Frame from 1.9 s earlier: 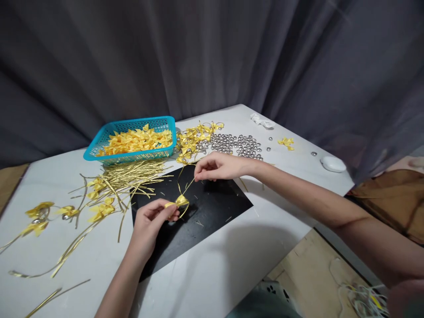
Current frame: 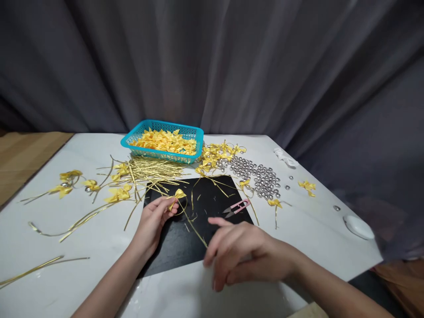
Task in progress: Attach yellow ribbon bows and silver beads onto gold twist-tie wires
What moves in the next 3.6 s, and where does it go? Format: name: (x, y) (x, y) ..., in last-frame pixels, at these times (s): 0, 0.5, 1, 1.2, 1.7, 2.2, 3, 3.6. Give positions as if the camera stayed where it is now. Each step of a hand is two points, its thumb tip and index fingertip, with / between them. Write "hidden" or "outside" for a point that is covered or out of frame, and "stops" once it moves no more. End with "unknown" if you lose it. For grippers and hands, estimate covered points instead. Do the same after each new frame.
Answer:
yellow ribbon bow with gold wire: (180, 194) (182, 194) (201, 217) (201, 218) (183, 199) (181, 193) (196, 207) (195, 207)
left hand: (174, 198)/(174, 202) (177, 199)/(175, 202) (197, 222)/(193, 229) (197, 225)/(191, 232) (182, 202)/(180, 209) (177, 197)/(178, 200) (191, 211)/(190, 214) (189, 212)/(189, 216)
right hand: (223, 289)/(216, 302) (205, 246)/(204, 256) (200, 169)/(201, 173) (182, 146)/(181, 151) (177, 283)/(169, 295) (198, 259)/(184, 266) (203, 215)/(199, 221) (205, 215)/(201, 220)

